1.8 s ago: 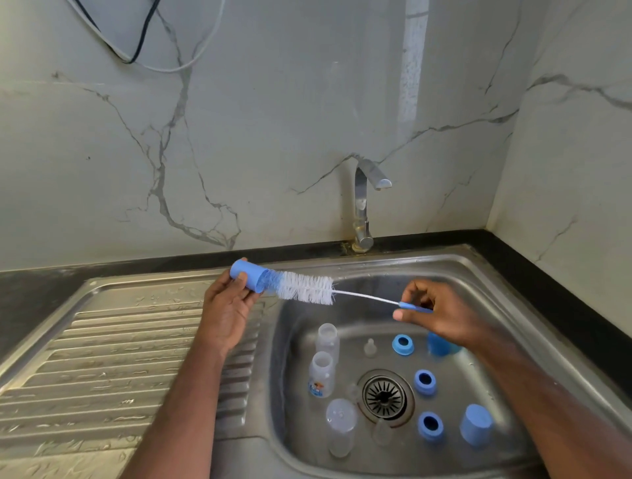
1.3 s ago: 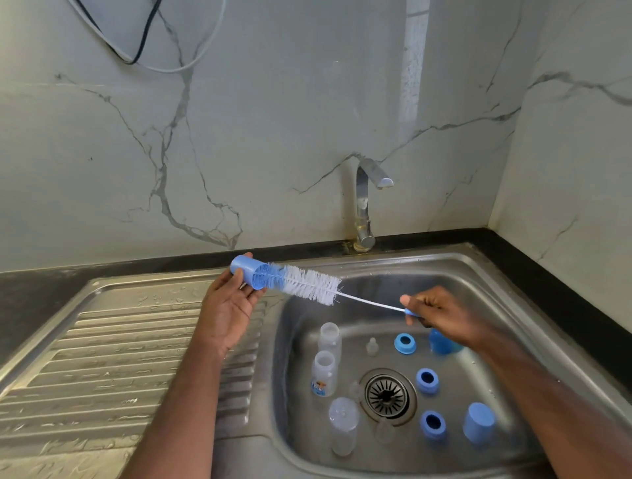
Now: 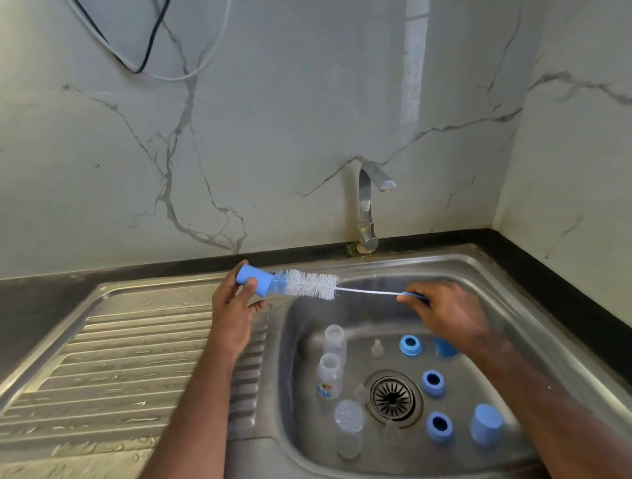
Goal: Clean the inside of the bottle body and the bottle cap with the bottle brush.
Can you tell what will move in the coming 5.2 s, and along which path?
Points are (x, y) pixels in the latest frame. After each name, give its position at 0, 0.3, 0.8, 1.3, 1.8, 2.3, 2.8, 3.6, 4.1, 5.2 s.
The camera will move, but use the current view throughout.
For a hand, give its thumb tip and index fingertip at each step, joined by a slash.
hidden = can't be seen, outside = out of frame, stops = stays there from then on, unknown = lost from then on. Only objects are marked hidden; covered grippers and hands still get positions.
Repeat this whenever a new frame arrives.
blue and white bottle brush: (318, 285) (333, 254) (314, 276) (325, 264) (316, 276) (308, 260) (309, 248) (319, 256) (328, 256) (381, 276)
blue bottle cap: (254, 279) (230, 276) (289, 284) (296, 283) (299, 287) (309, 285) (313, 276) (324, 282) (310, 285) (420, 336)
left hand: (253, 282)/(248, 265) (230, 277)/(226, 276) (286, 273)/(285, 270) (290, 284)/(301, 277) (297, 280)/(299, 277) (301, 284)/(314, 278) (316, 279)/(321, 277) (330, 295)/(323, 276) (317, 293)/(310, 279) (428, 360)/(416, 331)
right hand: (398, 298)/(414, 308) (415, 290)/(405, 296) (397, 314)/(390, 305) (405, 311)/(398, 300) (397, 321)/(387, 317) (379, 312)/(370, 308) (378, 308)/(367, 304) (390, 305)/(382, 303) (402, 304)/(396, 295) (466, 307)/(476, 322)

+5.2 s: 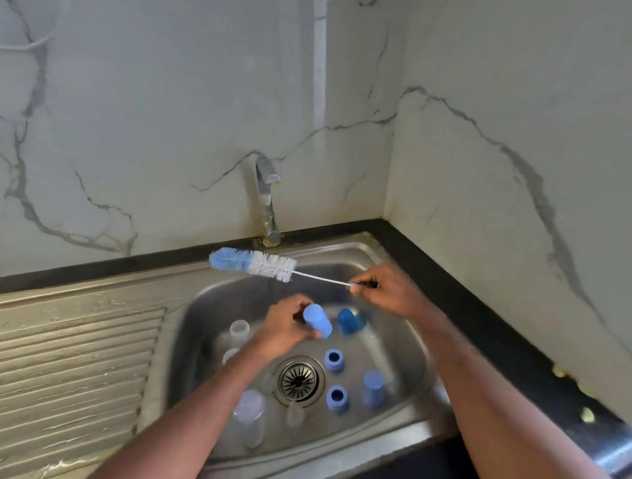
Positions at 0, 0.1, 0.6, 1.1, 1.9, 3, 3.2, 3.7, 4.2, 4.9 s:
blue and white bottle brush: (278, 268) (286, 261) (298, 263) (291, 272) (259, 310) (218, 288) (210, 298) (204, 290) (185, 298) (179, 304)
blue bottle cap: (317, 320) (337, 326) (365, 344) (361, 354) stops
clear baby bottle: (251, 417) (251, 417) (251, 417) (251, 417) (256, 406) (99, 302) (105, 303) (144, 293) (122, 296) (107, 291)
left hand: (323, 340)/(313, 316) (340, 346)/(333, 322) (363, 357)/(362, 335) (333, 352)/(330, 330) (268, 439)/(257, 397) (68, 298)/(70, 300) (78, 295)/(86, 295) (120, 294)/(110, 274) (102, 282)/(95, 277) (86, 286)/(86, 280)
right hand: (353, 289)/(360, 301) (355, 294)/(355, 297) (363, 290)/(359, 286) (360, 296)/(357, 290) (341, 323)/(337, 318) (294, 304)/(294, 301) (287, 309)/(292, 309) (289, 274)/(297, 276) (272, 302)/(282, 311) (264, 317)/(282, 317)

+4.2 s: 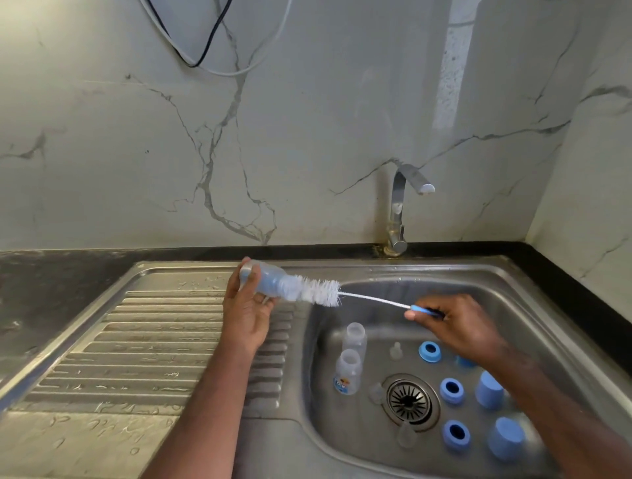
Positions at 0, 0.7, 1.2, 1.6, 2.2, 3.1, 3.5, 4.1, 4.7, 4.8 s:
blue and white bottle brush: (324, 292) (318, 296) (313, 292) (316, 296) (315, 301) (315, 299) (316, 296) (334, 303) (338, 270) (339, 290)
clear baby bottle: (269, 279) (260, 274) (254, 271) (256, 277) (257, 280) (260, 274) (257, 273) (227, 276) (316, 289) (305, 296)
left hand: (266, 266)/(255, 260) (256, 267)/(251, 262) (240, 267)/(248, 261) (243, 272)/(245, 265) (242, 272)/(246, 264) (245, 264)/(249, 262) (253, 264)/(254, 257) (213, 274)/(222, 271) (307, 272)/(318, 267) (293, 276)/(308, 267)
right hand: (407, 314)/(415, 325) (396, 327)/(414, 331) (390, 324)/(404, 348) (391, 340)/(399, 343) (399, 329)/(412, 328) (394, 329)/(401, 337) (386, 339)/(395, 349) (412, 329)/(420, 348) (404, 323)/(410, 338) (410, 332)/(417, 345)

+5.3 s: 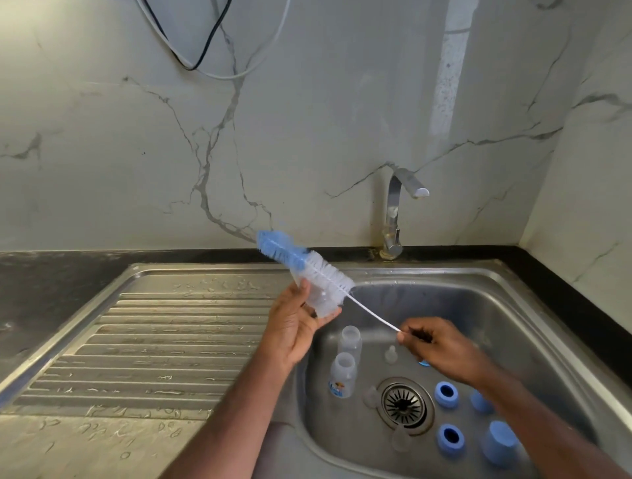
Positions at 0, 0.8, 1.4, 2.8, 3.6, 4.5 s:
blue and white bottle brush: (334, 282) (321, 289) (337, 280) (345, 271) (331, 266) (324, 282)
clear baby bottle: (318, 291) (324, 293) (314, 286) (324, 290) (296, 286) (332, 293)
left hand: (317, 283)/(321, 272) (312, 277)/(328, 279) (308, 277)/(314, 268) (340, 304)/(328, 277) (310, 282)/(281, 280) (334, 300)/(331, 292)
right hand: (396, 335)/(408, 351) (386, 336)/(393, 351) (399, 334)/(401, 349) (412, 316)/(413, 325) (396, 327)/(385, 327) (404, 311)/(398, 312)

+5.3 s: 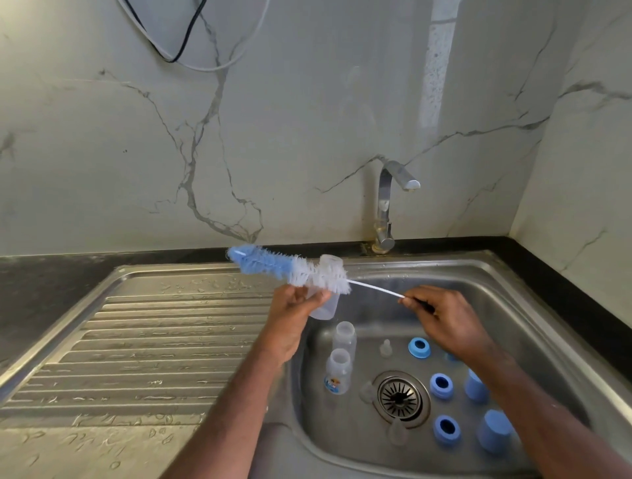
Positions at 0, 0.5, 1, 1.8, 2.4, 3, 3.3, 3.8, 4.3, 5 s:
blue and white bottle brush: (327, 278) (354, 274) (327, 277) (353, 287) (335, 293) (371, 269) (368, 272) (369, 276) (359, 303) (372, 287)
clear baby bottle: (327, 289) (313, 289) (324, 295) (317, 305) (329, 310) (350, 329) (345, 333) (352, 400) (350, 415) (348, 419)
left hand: (329, 297)/(326, 282) (307, 286)/(314, 273) (334, 300)/(329, 289) (343, 307)/(333, 285) (339, 305)/(334, 289) (351, 353)/(352, 315) (346, 350)/(356, 310) (349, 423)/(364, 380) (343, 434)/(357, 389) (399, 426)/(397, 402)
right hand: (406, 302)/(403, 307) (425, 305)/(420, 309) (403, 307)/(400, 314) (421, 308)/(417, 314) (405, 314)/(402, 323) (440, 311)/(436, 320) (436, 314)/(435, 322) (438, 316)/(438, 326) (435, 333)/(433, 338) (444, 326)/(442, 331)

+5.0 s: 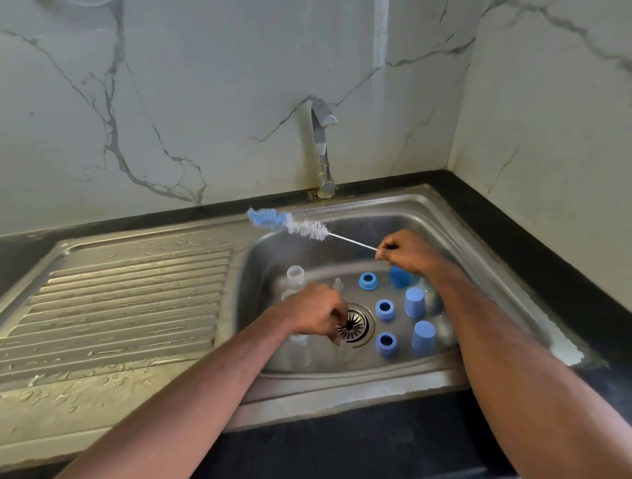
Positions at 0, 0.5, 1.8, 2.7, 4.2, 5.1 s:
blue and white bottle brush: (312, 229) (307, 230) (296, 245) (294, 227) (273, 244) (268, 240)
clear bottle nipple: (345, 352) (346, 352) (211, 241) (219, 248) (187, 231) hidden
left hand: (340, 344)/(339, 326) (339, 344)/(349, 336) (216, 242)/(216, 229) (217, 249)/(223, 240) (185, 236)/(191, 221) (232, 235)/(227, 218)
right hand: (379, 257)/(377, 260) (375, 256)/(374, 262) (367, 252)/(361, 248) (369, 221)/(373, 221) (342, 252)/(355, 271) (332, 259)/(337, 274)

